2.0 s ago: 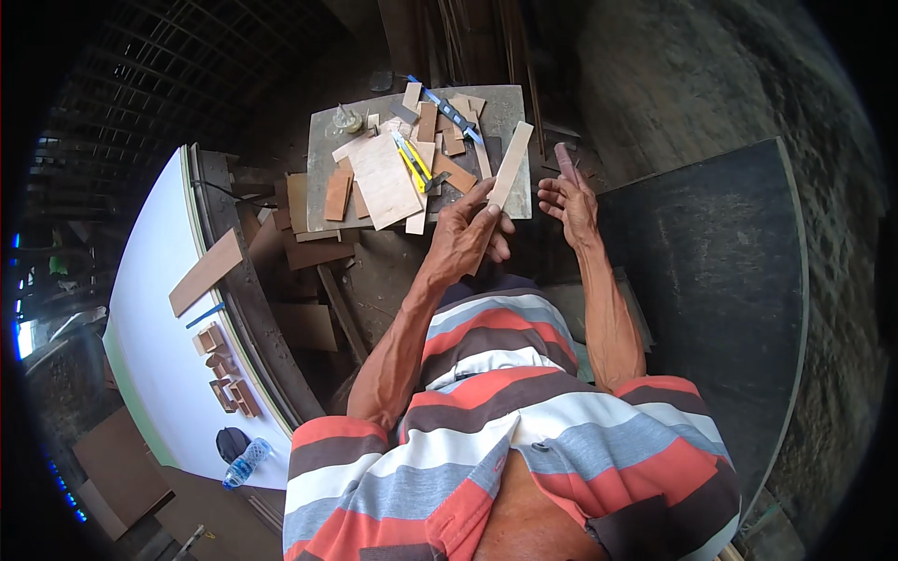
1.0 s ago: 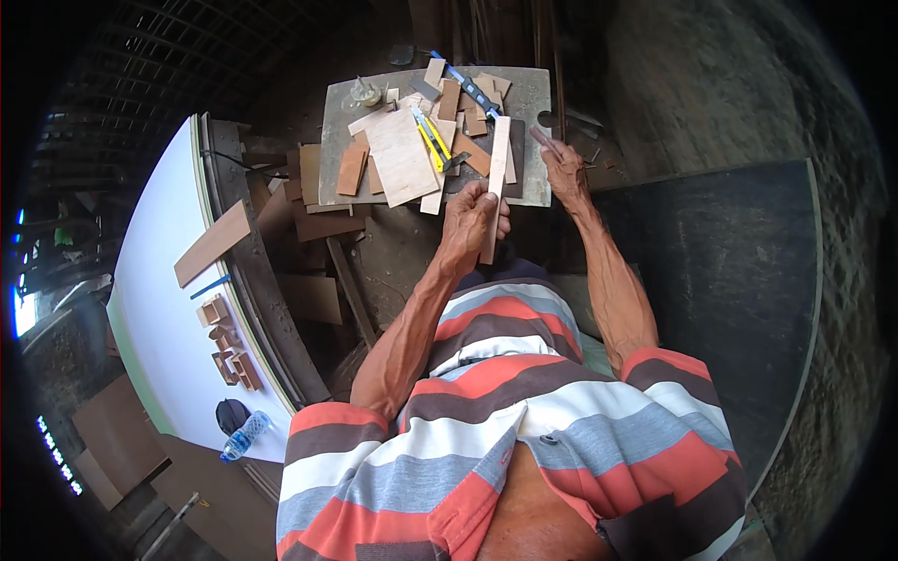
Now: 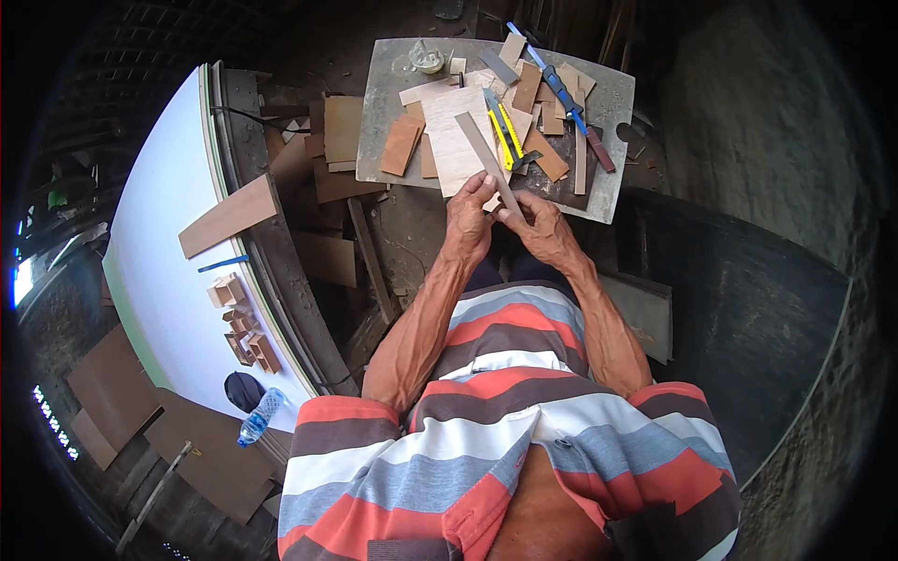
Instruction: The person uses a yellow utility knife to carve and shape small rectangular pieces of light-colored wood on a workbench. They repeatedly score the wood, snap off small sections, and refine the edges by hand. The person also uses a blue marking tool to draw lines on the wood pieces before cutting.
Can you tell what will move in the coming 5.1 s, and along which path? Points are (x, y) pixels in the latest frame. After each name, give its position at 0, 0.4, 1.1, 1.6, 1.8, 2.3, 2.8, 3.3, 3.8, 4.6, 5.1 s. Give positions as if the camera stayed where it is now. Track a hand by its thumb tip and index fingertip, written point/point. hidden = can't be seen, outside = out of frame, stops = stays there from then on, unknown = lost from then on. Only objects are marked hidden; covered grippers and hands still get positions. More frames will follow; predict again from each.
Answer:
long light wood strip: (490, 165) (488, 209) (450, 130) (478, 130) (494, 118) (507, 96) (509, 113) (569, 178) (577, 200) (565, 251) (547, 277)
yellow utility knife: (504, 132) (504, 132) (509, 129) (545, 157) (557, 159) (562, 164) (594, 176) (665, 177) (619, 194) (615, 251) (606, 257)
left hand: (491, 179)/(496, 172) (480, 193)/(495, 202) (448, 168)/(447, 166) (469, 144)/(481, 149) (483, 128)/(495, 137) (501, 116)/(513, 123) (491, 119)/(509, 117) (570, 160)/(584, 166) (582, 182)/(585, 195) (563, 243)/(575, 232) (548, 265)/(567, 240)
right hand: (507, 210)/(506, 208) (537, 187)/(521, 177) (509, 148)/(532, 142) (536, 169)/(537, 153) (543, 167)/(540, 166) (545, 164)/(535, 162) (568, 174)/(563, 170) (643, 167)/(648, 149) (598, 198)/(617, 185) (599, 249)/(611, 249) (577, 264)/(610, 255)

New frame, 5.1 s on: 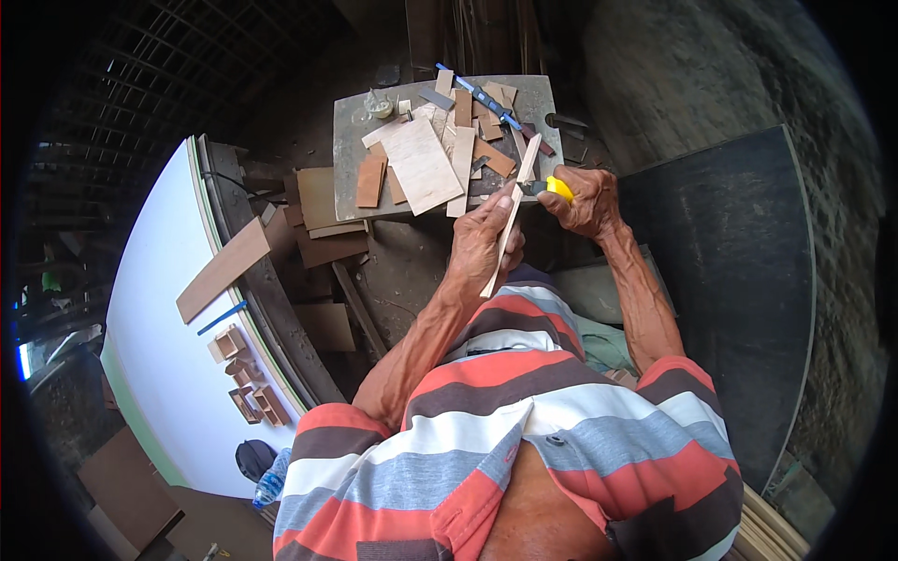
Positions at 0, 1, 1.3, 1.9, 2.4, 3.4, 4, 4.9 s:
long light wood strip: (511, 215) (516, 235) (518, 242) (520, 213) (497, 176) (453, 187) (458, 210) (500, 185)
yellow utility knife: (556, 188) (557, 210) (562, 218) (549, 228) (539, 218) (481, 151) (494, 156) (494, 156)
blue hand saw with dark handle: (484, 100) (484, 100) (484, 100) (484, 100) (484, 100) (484, 100) (480, 93) (562, 157)
left hand: (506, 197)/(518, 183) (515, 216)/(532, 214) (514, 221)/(531, 216) (510, 224)/(522, 210) (488, 161)/(483, 156) (433, 165)/(432, 167) (438, 190)/(435, 191) (489, 167)/(484, 167)
right hand: (533, 197)/(562, 192) (536, 218)/(563, 212) (538, 224)/(566, 218) (539, 232)/(549, 231) (532, 207)/(527, 220) (475, 160)/(481, 151) (493, 107)/(504, 98) (554, 158)/(555, 158)

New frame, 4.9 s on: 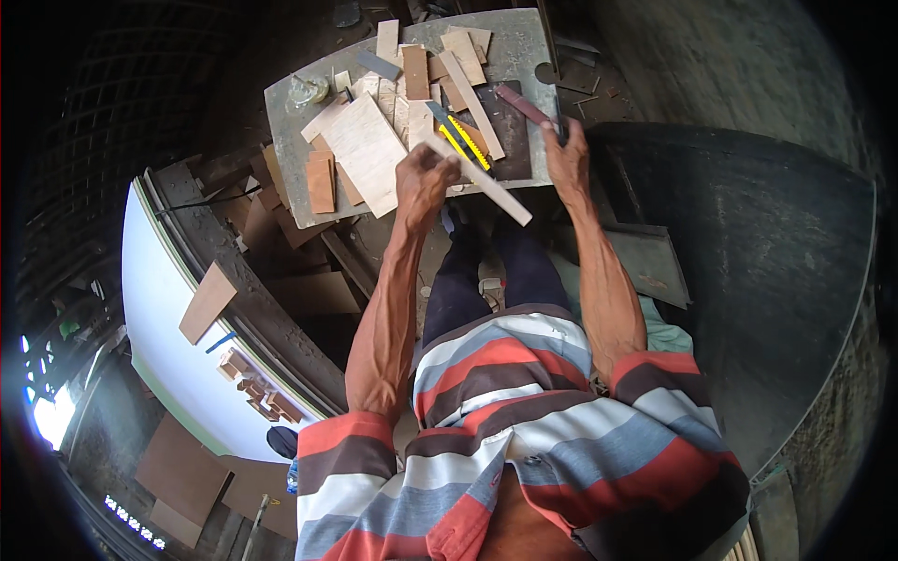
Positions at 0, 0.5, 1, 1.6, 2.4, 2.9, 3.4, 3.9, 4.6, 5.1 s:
long light wood strip: (476, 174) (557, 133) (559, 132) (550, 129) (559, 130) stops
blue hand saw with dark handle: (561, 126) (601, 166) (603, 156) (594, 161) (582, 183) (575, 167) (580, 183) (579, 170) (575, 166) (575, 155)
left hand: (457, 154)/(454, 149) (551, 107)/(546, 101) (536, 118)/(540, 94) (552, 163)/(551, 118) (556, 172)/(556, 116) (557, 174)/(557, 118) (555, 174)/(556, 120) (556, 174)/(556, 124) (553, 173)/(558, 116) (555, 170)/(558, 113)
right hand: (550, 126)/(553, 122) (579, 191)/(584, 187) (571, 176)/(571, 175) (563, 178)/(561, 181) (581, 220)/(590, 183) (575, 220)/(575, 179) (583, 227)/(585, 187) (581, 215)/(582, 177) (576, 196)/(581, 165) (579, 202)/(583, 163)

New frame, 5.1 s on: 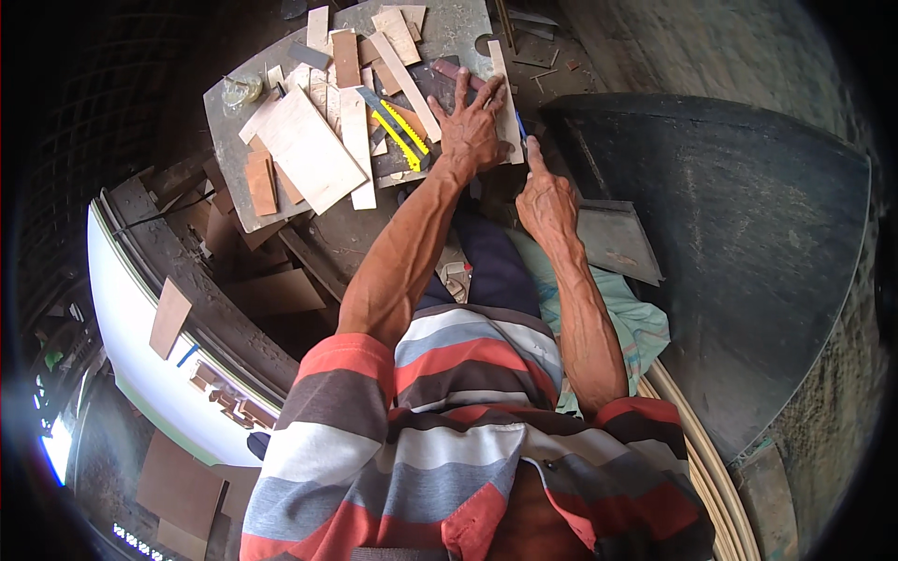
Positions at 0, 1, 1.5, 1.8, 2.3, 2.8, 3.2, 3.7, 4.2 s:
right hand: (531, 181)/(534, 138) (534, 182)/(532, 142) (537, 193)/(537, 146) (537, 200)/(536, 154) (537, 182)/(535, 143) (544, 185)/(541, 142) (533, 199)/(535, 155) (538, 196)/(540, 151) (542, 192)/(543, 147)

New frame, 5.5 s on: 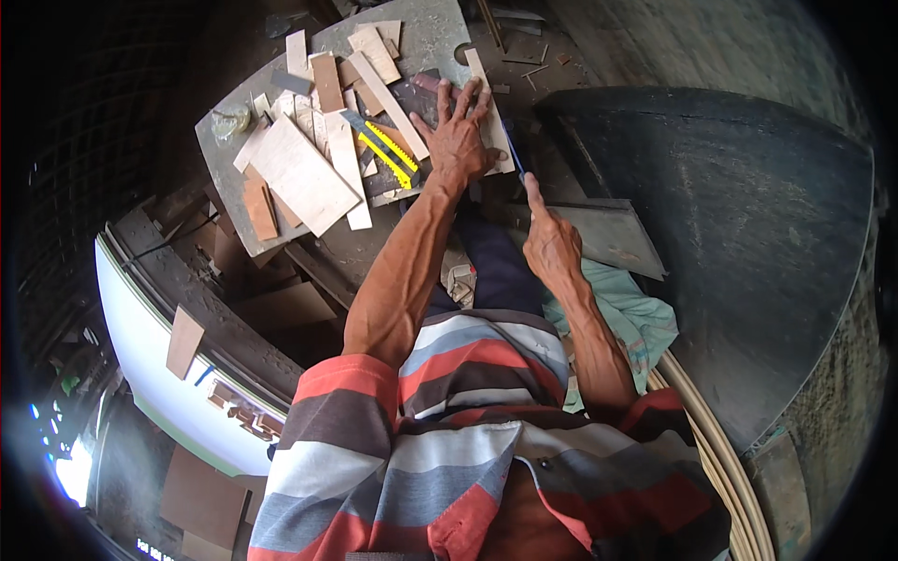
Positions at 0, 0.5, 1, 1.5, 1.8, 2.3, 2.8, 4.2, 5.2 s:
blue hand saw with dark handle: (519, 167) (515, 162) (512, 143) (523, 169) (518, 166) (515, 151) (512, 150) (524, 169) (515, 145)
right hand: (533, 224)/(529, 171) (526, 217)/(522, 165) (526, 188)/(523, 144) (532, 218)/(537, 172) (530, 224)/(529, 174) (532, 205)/(527, 160) (529, 200)/(525, 157) (536, 220)/(537, 173) (525, 192)/(524, 146)

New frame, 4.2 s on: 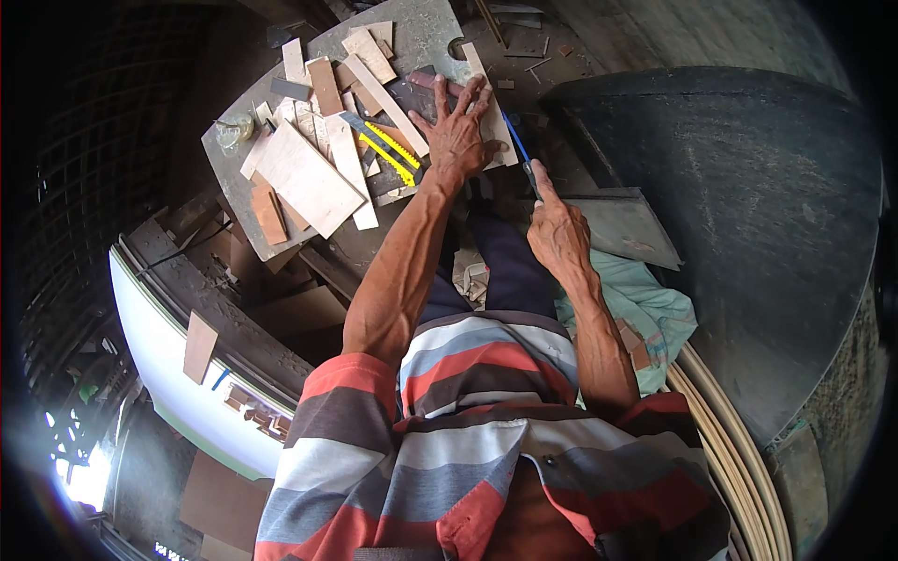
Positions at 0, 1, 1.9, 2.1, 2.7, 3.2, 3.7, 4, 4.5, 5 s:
blue hand saw with dark handle: (526, 158) (515, 135) (532, 166) (524, 155) (518, 147) (533, 180) (535, 177) (526, 170) (518, 160) (536, 128)
right hand: (541, 210)/(539, 163) (529, 182)/(525, 136) (547, 214)/(543, 169) (541, 204)/(536, 158) (538, 196)/(532, 151) (552, 228)/(543, 179) (549, 219)/(547, 179) (541, 211)/(538, 170) (524, 195)/(527, 193) (516, 167)/(525, 165)

